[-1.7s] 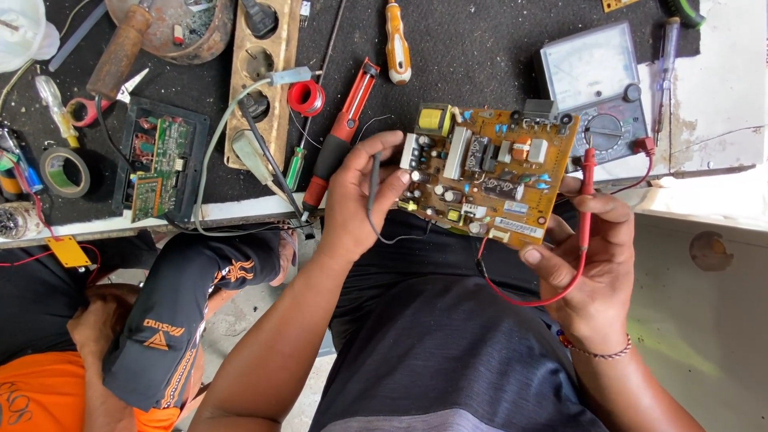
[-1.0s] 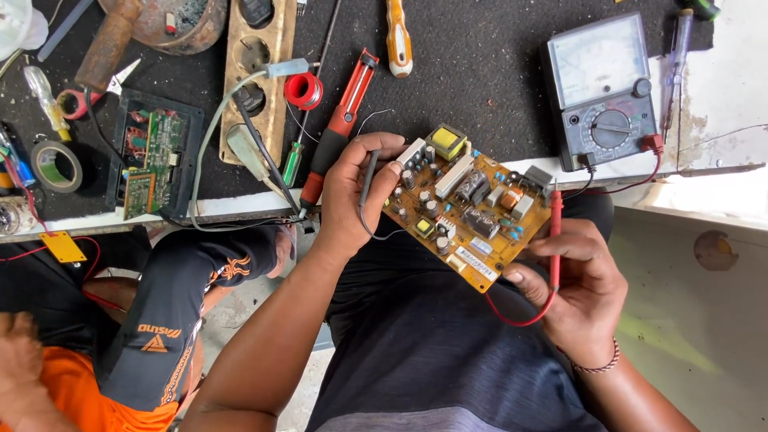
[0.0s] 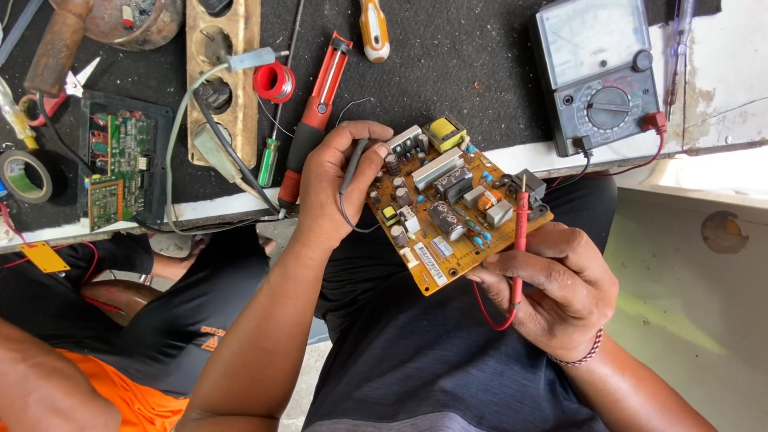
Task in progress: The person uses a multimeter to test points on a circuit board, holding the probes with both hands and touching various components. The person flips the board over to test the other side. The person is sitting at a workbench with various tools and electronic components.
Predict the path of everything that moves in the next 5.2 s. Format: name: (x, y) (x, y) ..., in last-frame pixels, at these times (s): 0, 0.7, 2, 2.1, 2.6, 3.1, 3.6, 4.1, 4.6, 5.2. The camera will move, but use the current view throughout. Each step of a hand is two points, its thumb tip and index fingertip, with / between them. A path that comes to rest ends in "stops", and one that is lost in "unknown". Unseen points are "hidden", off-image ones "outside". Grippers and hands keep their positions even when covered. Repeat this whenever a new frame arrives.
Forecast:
brown and green circuit board: (454, 206) (451, 210) (449, 209) (449, 209) (449, 208) (451, 207) (451, 207) (455, 207) (481, 193) (466, 201)
red multimeter probe: (520, 240) (514, 255) (512, 257) (511, 257) (512, 254) (514, 252) (514, 251) (530, 243) (566, 218) (564, 180)
black multimeter probe: (353, 167) (354, 168) (355, 168) (355, 168) (354, 167) (354, 167) (353, 168) (344, 169) (353, 188) (351, 218)
left hand: (382, 146)/(388, 135) (385, 147)/(387, 136) (386, 146)/(388, 135) (386, 147)/(388, 137) (385, 145)/(389, 136) (383, 145)/(387, 135) (384, 145)/(386, 135) (371, 140)/(384, 138) (397, 174)/(384, 147) (396, 204)/(406, 178)
right hand: (474, 281)/(494, 257) (471, 285)/(485, 269) (471, 285)/(483, 271) (472, 286)/(482, 270) (471, 288)/(485, 270) (471, 284)/(485, 269) (471, 283)/(486, 270) (487, 274)/(507, 261) (520, 262)/(555, 231) (544, 214)/(567, 194)

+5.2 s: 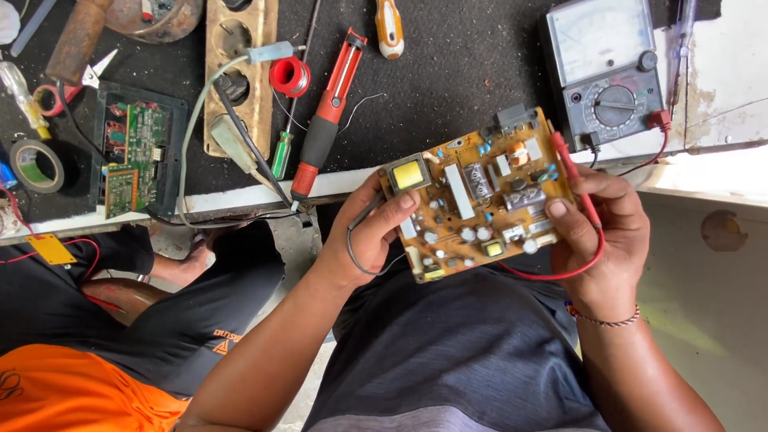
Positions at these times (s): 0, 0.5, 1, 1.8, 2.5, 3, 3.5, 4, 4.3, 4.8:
brown and green circuit board: (478, 196) (446, 133) (448, 140) (448, 144) (449, 125) (449, 118) (448, 120) (448, 122) (447, 128) (446, 139)
red multimeter probe: (574, 175) (548, 141) (559, 155) (542, 164) (532, 165) (526, 163) (528, 161) (533, 158) (533, 166) (534, 181)
black multimeter probe: (365, 211) (374, 220) (382, 217) (377, 220) (373, 200) (367, 183) (374, 189) (373, 191) (373, 186) (377, 183)
left hand: (410, 198)/(419, 174) (420, 191)/(400, 154) (425, 193)/(409, 164) (413, 201)/(410, 179) (410, 181)/(403, 145) (409, 167)/(389, 136) (409, 168)/(384, 137) (411, 171)/(384, 138) (410, 167)/(384, 139) (409, 165)/(381, 144)
right hand: (554, 208)/(577, 189) (531, 182)/(530, 152) (507, 207)/(505, 177) (475, 213)/(471, 200) (466, 219)/(464, 198) (459, 212)/(458, 193) (457, 209)/(457, 194) (461, 211)/(463, 199) (462, 215)/(465, 201) (460, 226)/(464, 212)

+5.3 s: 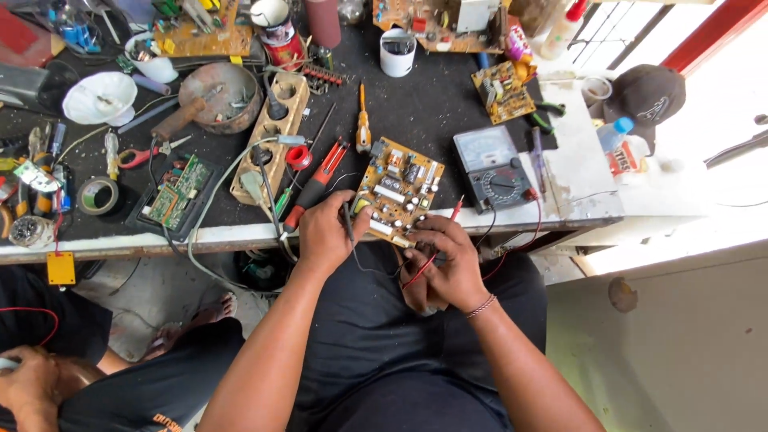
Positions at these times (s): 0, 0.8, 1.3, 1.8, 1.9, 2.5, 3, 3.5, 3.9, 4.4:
brown and green circuit board: (400, 192) (397, 190) (397, 187) (397, 187) (398, 186) (392, 149) (409, 176) (401, 178) (401, 185) (400, 187)
red multimeter probe: (454, 216) (449, 211) (448, 207) (445, 209) (447, 209) (472, 206) (467, 201) (469, 207) (458, 222) hidden
black multimeter probe: (348, 222) (346, 225) (345, 226) (345, 225) (341, 225) (338, 204) (350, 199) (350, 234) (356, 245) (340, 247)
left hand: (370, 210)/(352, 197) (369, 213)/(353, 197) (369, 215)/(350, 196) (367, 215)/(351, 197) (365, 213)/(350, 194) (364, 183)/(353, 154) (369, 177)/(366, 150) (373, 213)/(361, 199) (371, 221)/(365, 220) (371, 220)/(370, 195)
right hand: (403, 251)/(407, 236) (410, 248)/(407, 235) (407, 245)/(405, 234) (404, 245)/(405, 230) (409, 238)/(417, 221) (440, 208)/(474, 173) (441, 190)/(458, 170) (454, 203)/(457, 185) (437, 218)/(444, 201) (458, 210)/(449, 199)

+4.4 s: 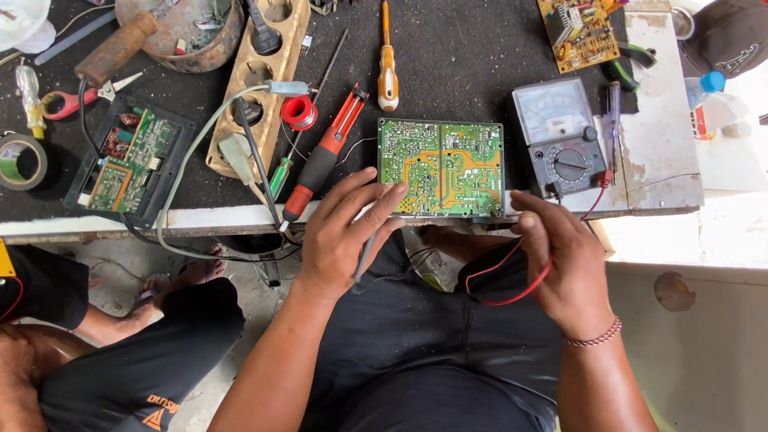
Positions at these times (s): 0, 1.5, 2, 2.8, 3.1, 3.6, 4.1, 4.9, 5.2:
black multimeter probe: (365, 256) (395, 202) (394, 204) (393, 199) (391, 199) (391, 198) (387, 198) stops
left hand: (404, 218)/(407, 187) (420, 186)/(421, 171) (422, 189)/(422, 175) (428, 183)/(422, 173) (428, 181)/(423, 172) (429, 181)/(422, 173) (417, 178)/(412, 172) stops
right hand: (528, 213)/(512, 192) (485, 178)/(485, 170) stops

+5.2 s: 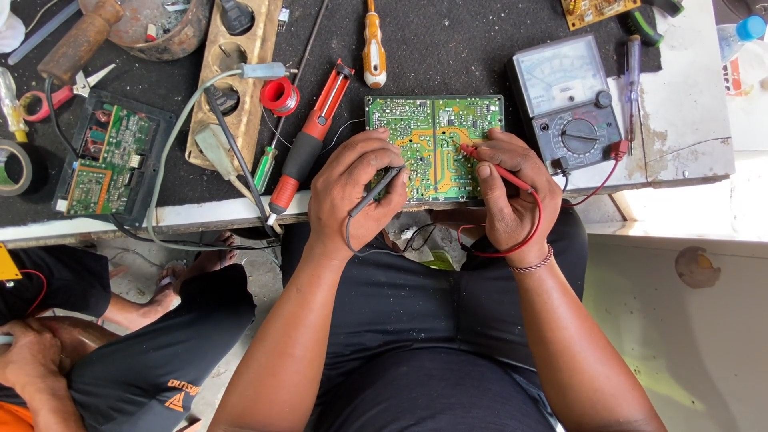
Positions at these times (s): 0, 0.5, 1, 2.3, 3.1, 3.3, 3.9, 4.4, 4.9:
red multimeter probe: (498, 169) (499, 169) (499, 170) (498, 168) (498, 169) (498, 169) (501, 170) (478, 183) (473, 180)
right hand: (480, 161)/(478, 153) (482, 162)/(479, 153) (481, 161)/(479, 152) (481, 161)/(479, 153) (481, 161)/(479, 153) (480, 162)/(478, 154) (482, 163)/(481, 155) (458, 176)/(457, 170) (454, 176)/(453, 169)

